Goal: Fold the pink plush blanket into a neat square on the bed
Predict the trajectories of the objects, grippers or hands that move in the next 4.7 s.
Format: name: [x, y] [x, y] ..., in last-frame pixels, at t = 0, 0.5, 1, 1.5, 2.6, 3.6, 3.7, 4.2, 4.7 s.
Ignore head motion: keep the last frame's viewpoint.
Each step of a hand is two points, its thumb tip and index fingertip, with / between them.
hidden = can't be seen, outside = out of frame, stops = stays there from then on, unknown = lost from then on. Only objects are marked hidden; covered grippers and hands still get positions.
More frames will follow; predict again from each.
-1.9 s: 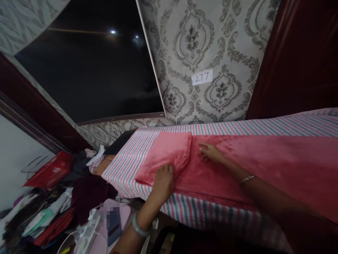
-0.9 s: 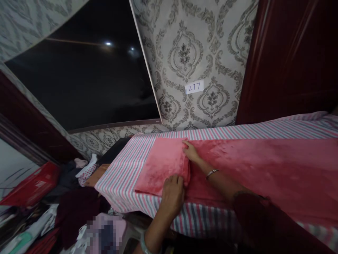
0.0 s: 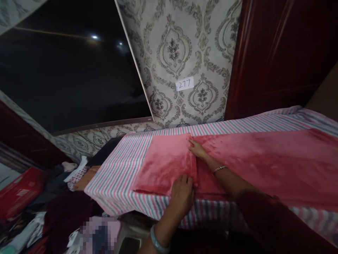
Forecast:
left hand: [189, 186]/[191, 184] [194, 191]/[195, 184] [169, 186]/[172, 179] [156, 181]/[161, 175] [147, 179]/[150, 176] [162, 183]/[163, 172] [175, 189]/[177, 174] [192, 200]/[195, 179] [199, 208]/[202, 185]
right hand: [189, 148]/[186, 138] [189, 149]/[189, 138] [205, 185]/[194, 172] [198, 177]/[190, 176] [193, 167]/[187, 163] [197, 188]/[190, 186] [195, 189]/[190, 188] [187, 165]/[182, 160] [182, 163]/[178, 153]

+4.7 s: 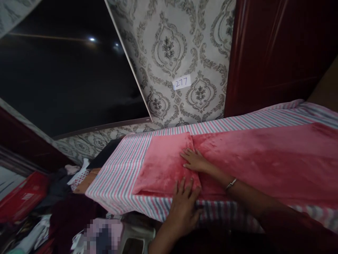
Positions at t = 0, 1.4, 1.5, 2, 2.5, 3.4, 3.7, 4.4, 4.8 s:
pink plush blanket: [228, 162] [228, 162] [228, 162] [229, 162] [228, 162] [224, 164] [220, 163] [197, 163] [189, 166]
left hand: [200, 209]/[201, 185] [159, 146]/[155, 142] [152, 149]/[150, 146] [171, 193]/[170, 177] [187, 194]/[187, 179] [164, 184]/[166, 183] [147, 182]/[147, 179] [147, 186]/[156, 197] [144, 184]/[148, 190]
right hand: [182, 164]/[178, 153] [174, 169]/[170, 159] [177, 166]/[172, 159] [195, 162]/[193, 150] [188, 170]/[185, 166] [185, 173]/[183, 170] unknown

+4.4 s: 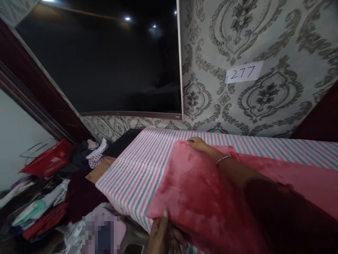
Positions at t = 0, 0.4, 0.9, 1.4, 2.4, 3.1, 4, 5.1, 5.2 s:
pink plush blanket: [248, 201] [233, 199] [236, 202] [279, 217] [297, 218] stops
left hand: [167, 209]/[177, 227] [164, 205]/[167, 212] [153, 204]/[155, 223] [189, 227]/[193, 222] [219, 215]/[216, 192] [182, 173]/[177, 159] [189, 149]/[184, 142] [186, 190]/[182, 172] [185, 189]/[182, 171]
right hand: [185, 144]/[187, 145] [178, 140]/[184, 140] [183, 136]/[181, 136] [222, 147]/[223, 143] [205, 167]/[208, 152] [196, 185]/[202, 164] [202, 163]/[207, 151] [196, 213]/[198, 185] [195, 213]/[197, 185]

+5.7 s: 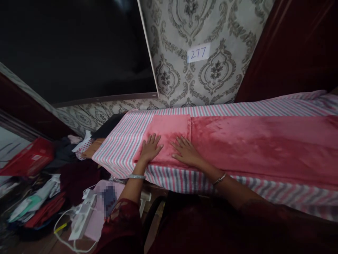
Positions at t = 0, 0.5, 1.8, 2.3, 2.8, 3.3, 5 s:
left hand: [163, 145]/[160, 135] [161, 145]/[159, 135] [163, 145]/[161, 136] [162, 146]/[159, 136] [163, 124]/[161, 118] [162, 124]/[160, 119] [195, 131]/[196, 124]
right hand: [172, 155]/[172, 142] [172, 165]/[170, 149] [190, 164]/[178, 159] [167, 162]/[171, 144] [170, 135]/[174, 124] [169, 136]/[174, 125] unknown

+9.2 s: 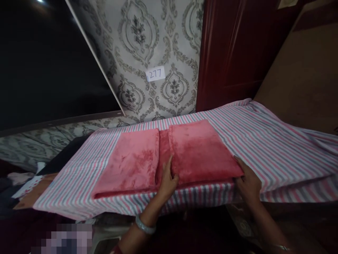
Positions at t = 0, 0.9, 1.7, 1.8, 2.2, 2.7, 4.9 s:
pink plush blanket: [166, 157] [163, 159] [163, 157] [163, 157] [165, 158] [169, 161] [197, 154]
left hand: [177, 175]/[173, 156] [177, 178]/[173, 157] [175, 183]/[180, 169] [175, 183]/[180, 170] [176, 185]/[181, 171] [105, 175]/[104, 168] unknown
right hand: [236, 172]/[234, 157] [182, 130]/[181, 122] [170, 129]/[169, 124] [168, 133]/[168, 126] [167, 141]/[168, 134] [141, 191]/[133, 176] [236, 165]/[229, 158]

